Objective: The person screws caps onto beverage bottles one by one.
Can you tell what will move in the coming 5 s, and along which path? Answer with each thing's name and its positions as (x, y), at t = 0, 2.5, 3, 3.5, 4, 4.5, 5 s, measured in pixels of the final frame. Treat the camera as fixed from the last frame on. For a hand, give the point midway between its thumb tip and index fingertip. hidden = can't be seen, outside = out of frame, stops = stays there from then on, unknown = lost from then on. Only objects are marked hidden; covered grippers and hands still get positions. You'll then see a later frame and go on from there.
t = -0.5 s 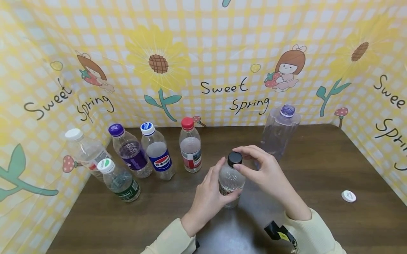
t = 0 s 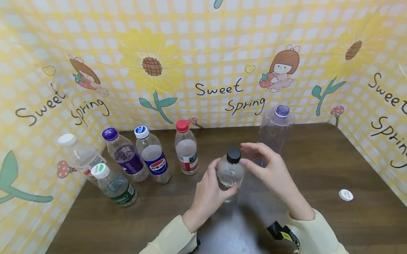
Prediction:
clear bottle with black cap: (230, 176) (211, 143) stops
tall translucent purple bottle: (274, 135) (274, 135) (274, 135) (274, 135) (271, 139) (266, 149) (247, 156)
white bottle cap with logo: (346, 195) (346, 194) (347, 191) (339, 184) (337, 182) (330, 171) (313, 160)
left hand: (222, 171) (216, 145) (248, 148) (260, 129) (266, 124) (263, 133) (244, 142)
right hand: (235, 152) (337, 193) (338, 188) (331, 181) (329, 178) (320, 167) (304, 158)

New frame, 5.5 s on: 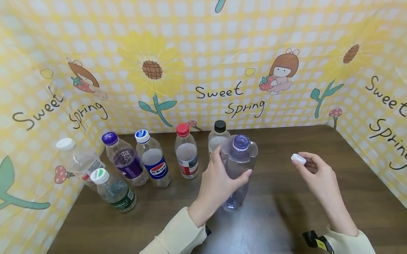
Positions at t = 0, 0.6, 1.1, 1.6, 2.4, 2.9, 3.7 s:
tall translucent purple bottle: (237, 171) (230, 176) (230, 177) (229, 176) (229, 175) hidden hidden
white bottle cap with logo: (298, 159) (281, 150) (251, 144) (234, 149) (232, 149) (233, 150) hidden
left hand: (229, 157) (221, 164) stops
right hand: (288, 156) (269, 149) (241, 143) (225, 148) stops

